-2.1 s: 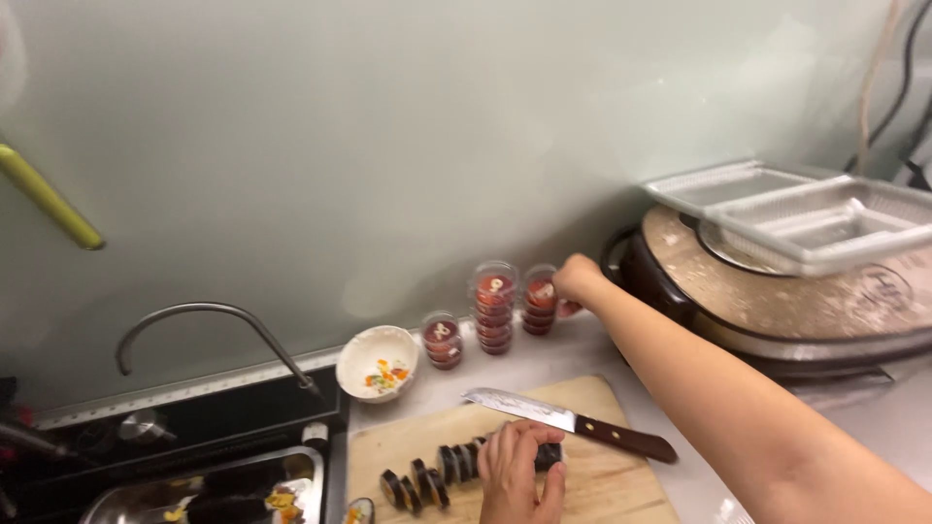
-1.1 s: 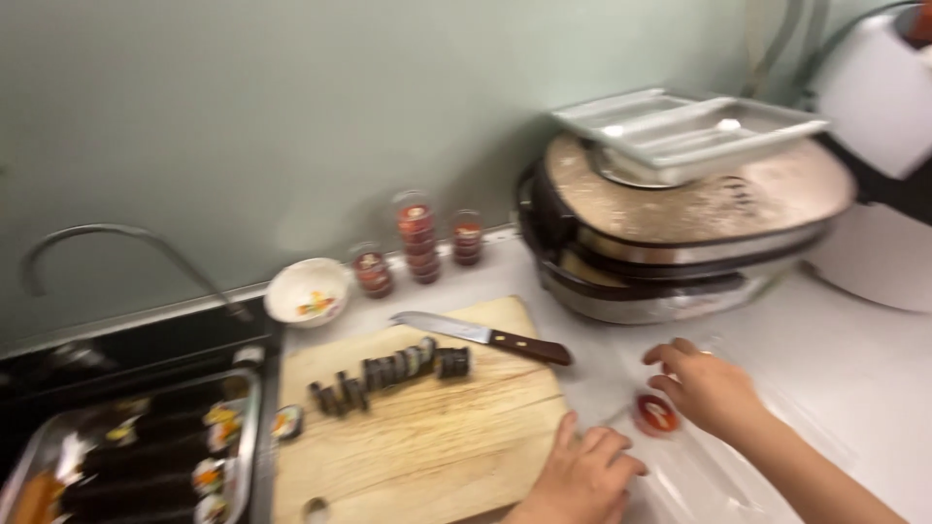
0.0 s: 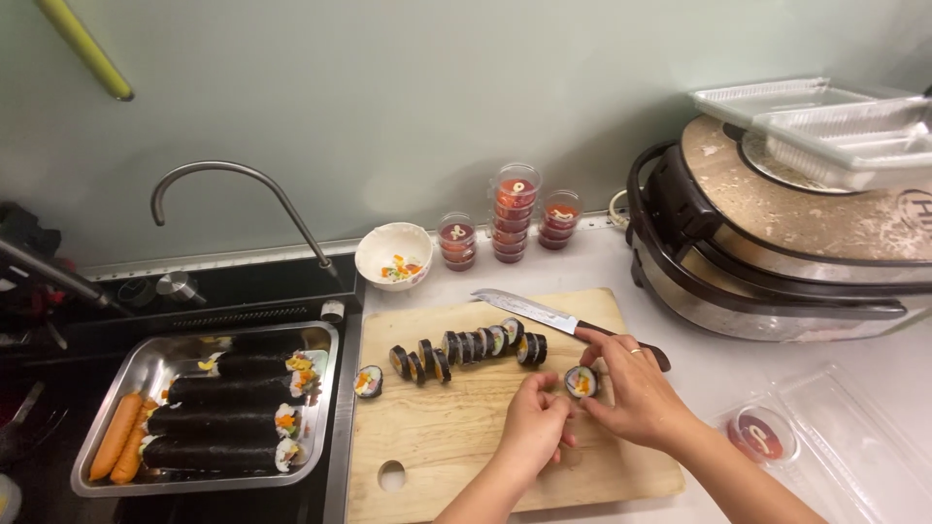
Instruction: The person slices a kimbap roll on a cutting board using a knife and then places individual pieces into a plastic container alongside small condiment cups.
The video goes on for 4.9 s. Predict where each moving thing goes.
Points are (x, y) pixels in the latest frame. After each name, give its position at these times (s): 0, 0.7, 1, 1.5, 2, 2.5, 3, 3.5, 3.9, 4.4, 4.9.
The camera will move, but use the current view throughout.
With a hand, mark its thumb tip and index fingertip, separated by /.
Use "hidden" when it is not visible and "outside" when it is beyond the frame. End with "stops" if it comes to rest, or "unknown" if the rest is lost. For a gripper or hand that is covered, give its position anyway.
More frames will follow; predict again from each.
kimbap slice: (581, 383) (722, 426) (732, 450) stops
kimbap slice: (465, 346) (465, 346) (465, 346) (465, 346) (465, 346) (465, 346) (465, 346) (469, 349) (533, 358) (820, 504) (792, 484)
left hand: (566, 397)/(563, 381) (693, 418)/(703, 397) (704, 440)/(728, 430) (707, 443)/(724, 428) (718, 441)/(709, 432) (698, 436)/(706, 429) (551, 401)/(554, 396) (450, 398)/(453, 392) (500, 398)/(503, 390) (734, 488)/(740, 442) (742, 486)/(725, 449)
right hand: (587, 406)/(577, 328) (734, 448)/(760, 381) (739, 477)/(771, 418) (734, 476)/(751, 425) (738, 474)/(734, 429) (738, 474)/(737, 424) (571, 382)/(572, 338) (462, 375)/(437, 294) (524, 383)/(539, 300) (795, 507)/(872, 466) (774, 505)/(826, 445)

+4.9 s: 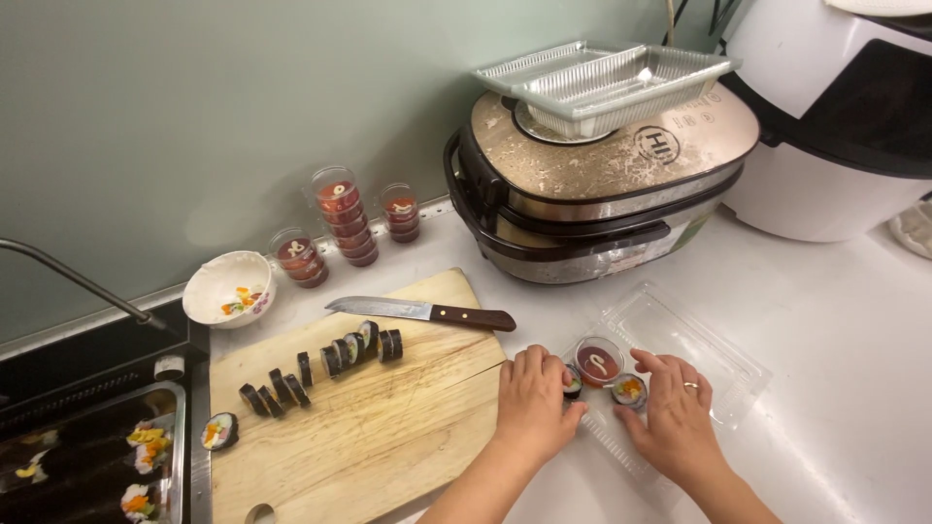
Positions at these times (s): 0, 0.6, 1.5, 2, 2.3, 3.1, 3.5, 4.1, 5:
small cup of red sauce: (599, 361) (599, 361) (599, 361) (599, 361) (599, 361) (599, 361) (599, 361) (824, 373) outside
clear plastic clamshell container: (667, 378) (667, 378) (667, 378) (667, 378) (667, 378) (667, 378) (667, 378) outside outside
kimbap slice: (569, 381) (569, 381) (569, 381) (569, 381) (569, 381) (569, 381) (569, 381) (793, 393) outside
kimbap slice: (628, 392) (631, 388) (631, 388) (631, 388) (631, 388) (631, 388) (631, 388) (870, 413) outside
kimbap slice: (331, 361) (331, 361) (338, 362) (583, 376) (603, 396) (605, 410) (605, 410) (826, 425) outside
left hand: (583, 408)/(564, 381) (567, 397)/(544, 375) (340, 428)/(340, 421) (478, 400)/(478, 388) (553, 398)/(554, 382) (556, 381)/(557, 352) (555, 378)/(558, 349) unknown
right hand: (616, 414)/(637, 350) (611, 398)/(627, 341) (346, 376)/(300, 325) (570, 392)/(616, 325) (587, 424)/(619, 350) (645, 418)/(654, 386) (678, 411)/(695, 382) outside outside

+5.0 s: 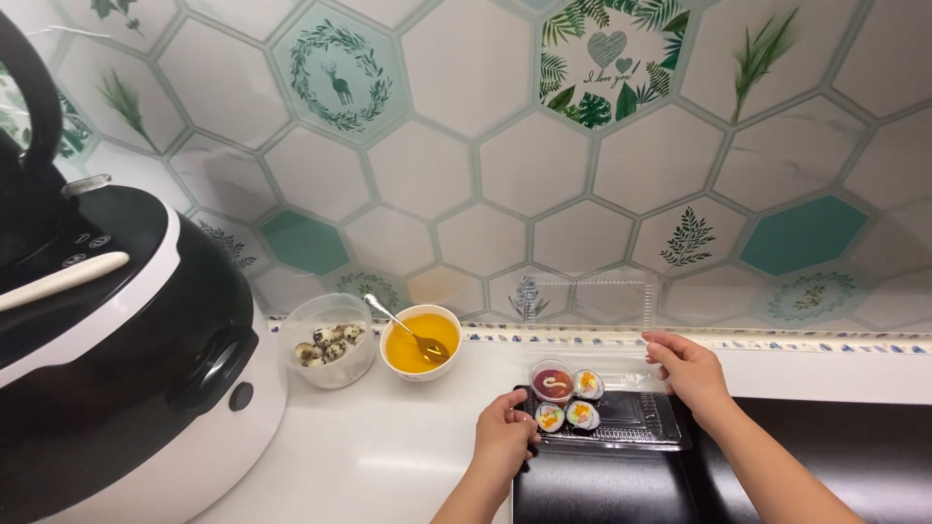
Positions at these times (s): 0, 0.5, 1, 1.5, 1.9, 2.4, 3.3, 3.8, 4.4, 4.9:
clear plastic clamshell container: (597, 371) (627, 353) (627, 353) hidden hidden hidden hidden hidden hidden hidden
kimbap slice: (549, 418) (553, 394) hidden hidden hidden hidden hidden hidden hidden hidden
kimbap slice: (582, 416) (583, 393) hidden hidden hidden hidden hidden hidden hidden hidden
left hand: (532, 428)/(524, 395) (534, 401)/(517, 379) (424, 465)/(460, 476) unknown
right hand: (650, 348)/(643, 337) (653, 339)/(662, 326) (505, 421)/(501, 395) unknown

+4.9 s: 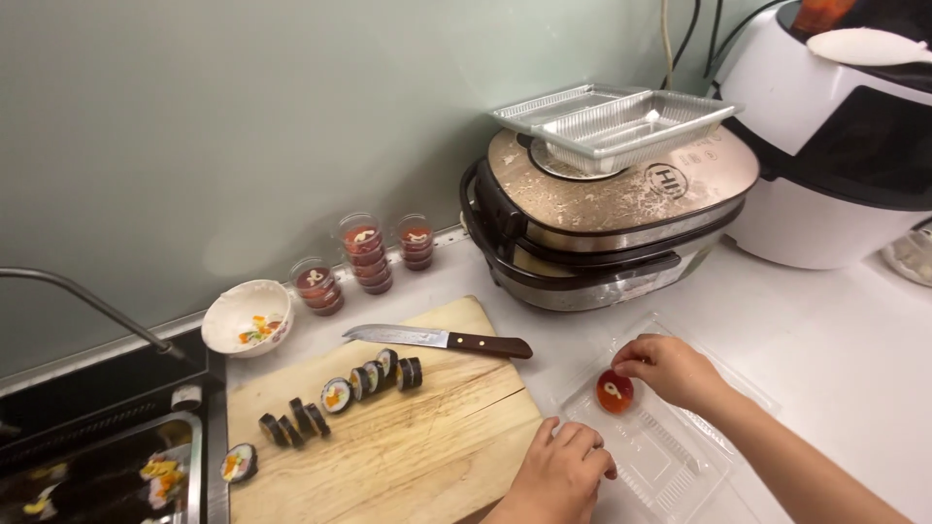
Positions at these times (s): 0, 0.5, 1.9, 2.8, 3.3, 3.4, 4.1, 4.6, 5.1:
kimbap slice: (239, 463) (239, 463) (580, 410) (583, 406) (583, 415) stops
kimbap slice: (336, 394) (336, 394) (336, 394) (336, 394) (336, 394) (336, 394) (344, 399) (594, 369) (641, 407)
left hand: (590, 483)/(602, 478) (466, 452)/(469, 446) (550, 412)/(563, 379) (564, 412)/(580, 383) (552, 443)/(556, 428) (528, 451)/(534, 426) (349, 493)/(356, 478) (522, 468)/(528, 451) (613, 432)/(596, 365)
right hand: (621, 369)/(620, 365) (524, 371)/(523, 357) (573, 433)/(609, 384) (600, 432)/(616, 402) (633, 405)/(647, 395) (596, 392)/(608, 383) (348, 412)/(332, 389) (576, 390)/(587, 345) (634, 422)/(645, 379)

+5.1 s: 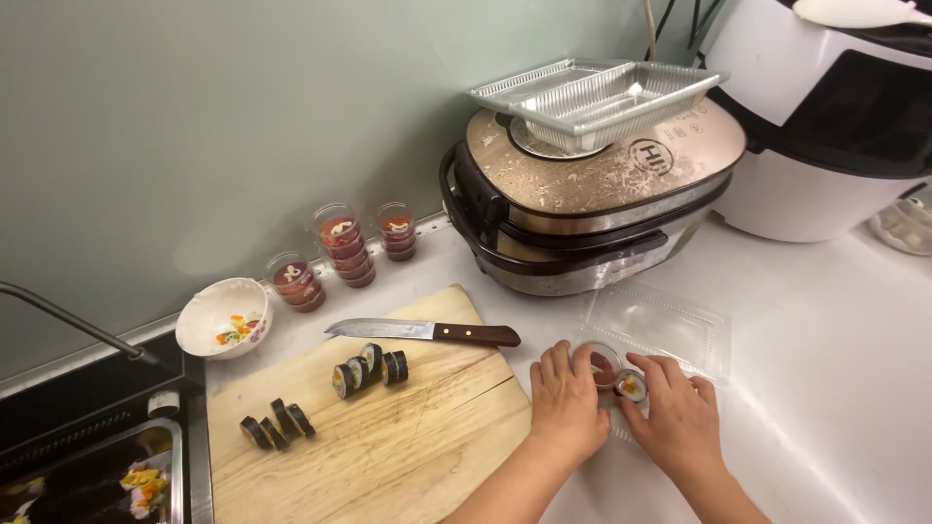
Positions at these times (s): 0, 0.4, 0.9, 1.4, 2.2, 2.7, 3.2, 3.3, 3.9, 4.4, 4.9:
kimbap slice: (272, 434) (272, 434) (272, 434) (265, 441) (639, 397) (634, 410) (626, 406) (621, 398) (607, 399) stops
kimbap slice: (255, 432) (255, 432) (255, 432) (255, 432) (255, 432) (255, 432) (255, 432) (255, 432) (255, 432) (296, 413) (344, 391)
left hand: (603, 412)/(584, 345) (596, 407)/(568, 346) (261, 459)/(250, 445) (235, 473)/(210, 453) (592, 445)/(604, 424) (608, 448)/(617, 427) (605, 453)/(618, 427) (605, 453)/(616, 429) (512, 438)/(517, 428) (221, 500)/(212, 489) (326, 451)/(320, 433)
right hand: (623, 402)/(634, 358) (625, 396)/(639, 356) (339, 424)/(317, 380) (279, 448)/(214, 400) (631, 421)/(647, 355) (620, 425)/(631, 368) (615, 421)/(639, 360) (610, 414)/(640, 358) (585, 376)/(597, 346) (259, 444)/(207, 424) (346, 418)/(320, 364)

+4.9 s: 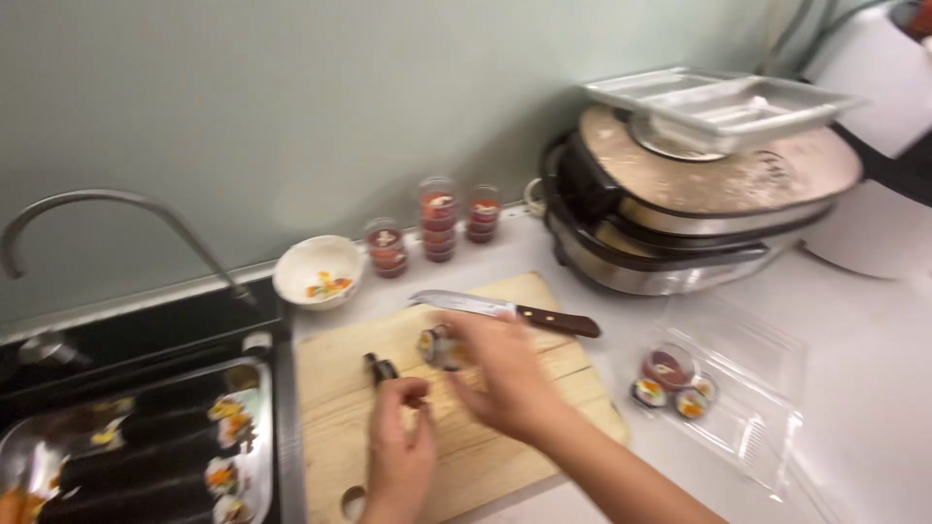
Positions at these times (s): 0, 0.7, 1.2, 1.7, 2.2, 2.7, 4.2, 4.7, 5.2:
clear plastic clamshell container: (724, 390) (724, 390) (724, 390) (724, 390) (709, 391) (734, 380) (732, 381) (813, 404) outside
small cup of red sauce: (667, 365) (667, 365) (667, 365) (667, 365) (666, 370) (691, 373) (686, 373) (755, 391) outside
kimbap slice: (648, 392) (648, 392) (648, 392) (648, 392) (650, 400) (684, 409) (669, 406) (737, 421) outside
kimbap slice: (703, 387) (703, 387) (703, 387) (703, 387) (705, 389) (720, 388) (716, 388) (787, 414) outside
kimbap slice: (690, 405) (690, 405) (690, 405) (690, 405) (688, 406) (710, 406) (705, 407) (771, 433) outside
kimbap slice: (457, 352) (693, 415) (680, 417) (679, 420) (685, 422) (695, 425) (707, 427) (776, 455) outside
left hand: (426, 408)/(423, 390) (659, 418)/(667, 400) (640, 406)/(640, 374) (629, 388)/(627, 356) (635, 389)/(624, 352) (670, 419)/(674, 400) (646, 388)/(655, 357) (682, 383)/(673, 342) outside
right hand: (457, 378)/(443, 322) (697, 424)/(710, 373) (710, 425)/(718, 383) (729, 415)/(734, 381) (792, 400)/(826, 383) (724, 436)/(725, 430) (779, 409)/(811, 405) outside outside

